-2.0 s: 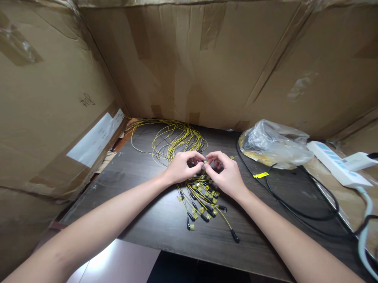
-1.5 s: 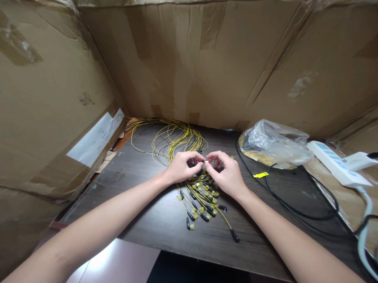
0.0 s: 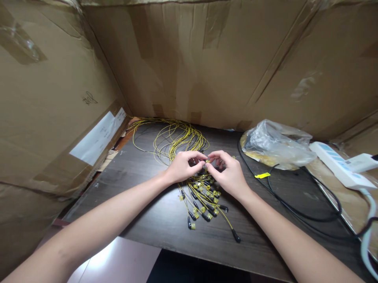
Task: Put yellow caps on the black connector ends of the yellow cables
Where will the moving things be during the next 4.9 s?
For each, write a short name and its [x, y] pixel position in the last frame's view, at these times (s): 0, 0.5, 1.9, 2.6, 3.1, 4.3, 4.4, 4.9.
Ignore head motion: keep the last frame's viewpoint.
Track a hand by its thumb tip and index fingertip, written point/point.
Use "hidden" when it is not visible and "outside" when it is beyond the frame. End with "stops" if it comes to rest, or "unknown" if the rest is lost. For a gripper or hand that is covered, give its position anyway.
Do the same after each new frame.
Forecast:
right hand: [208, 164]/[208, 159] [207, 164]/[210, 165] [208, 162]/[207, 162] [208, 161]/[208, 166] [209, 158]/[208, 167] [209, 161]/[209, 168] [209, 159]/[209, 169] [209, 161]/[208, 166]

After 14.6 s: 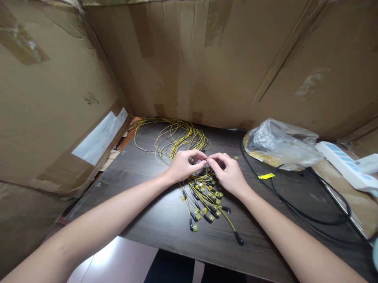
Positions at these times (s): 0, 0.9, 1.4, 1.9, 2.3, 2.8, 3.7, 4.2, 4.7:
right hand: [209, 159]/[207, 163] [208, 161]/[209, 166] [209, 161]/[210, 168] [209, 159]/[212, 172] [209, 161]/[210, 169] [207, 164]/[209, 166] [210, 161]/[210, 169] [209, 163]/[209, 165] [209, 160]/[210, 168]

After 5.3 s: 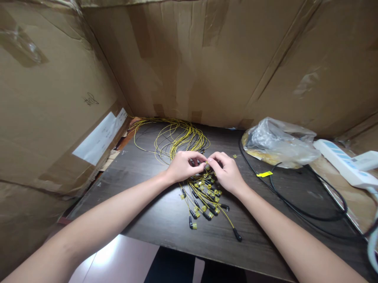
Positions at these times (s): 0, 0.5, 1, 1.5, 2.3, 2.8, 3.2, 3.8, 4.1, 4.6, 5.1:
left hand: [205, 165]/[207, 163] [206, 164]/[207, 163] [205, 165]/[207, 163] [206, 165]/[208, 163] [204, 166]/[206, 163] [205, 166]/[207, 163] [204, 165]/[207, 163] [203, 161]/[208, 159] [203, 160]/[208, 159] [202, 161]/[210, 157] [202, 162]/[209, 148]
right hand: [209, 158]/[210, 167] [208, 160]/[211, 170] [208, 160]/[210, 170] [208, 160]/[210, 168] [207, 158]/[211, 171] [207, 158]/[213, 172] [208, 160]/[210, 169] [208, 160]/[209, 166] [206, 162]/[209, 167] [205, 163]/[208, 168] [207, 162]/[205, 159]

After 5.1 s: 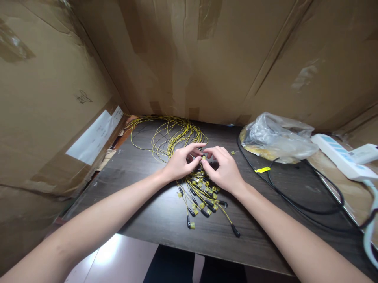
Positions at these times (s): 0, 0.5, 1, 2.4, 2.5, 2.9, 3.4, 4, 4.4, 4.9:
left hand: [199, 159]/[206, 145] [200, 159]/[206, 149] [199, 159]/[207, 149] [203, 161]/[203, 159] stops
right hand: [204, 159]/[202, 157] [204, 159]/[199, 155] [204, 160]/[199, 157] [205, 158]/[205, 161] [205, 157]/[206, 163] [206, 156]/[205, 161] [205, 154]/[210, 167] [205, 156]/[208, 166] [208, 152]/[206, 160] [204, 157]/[207, 162]

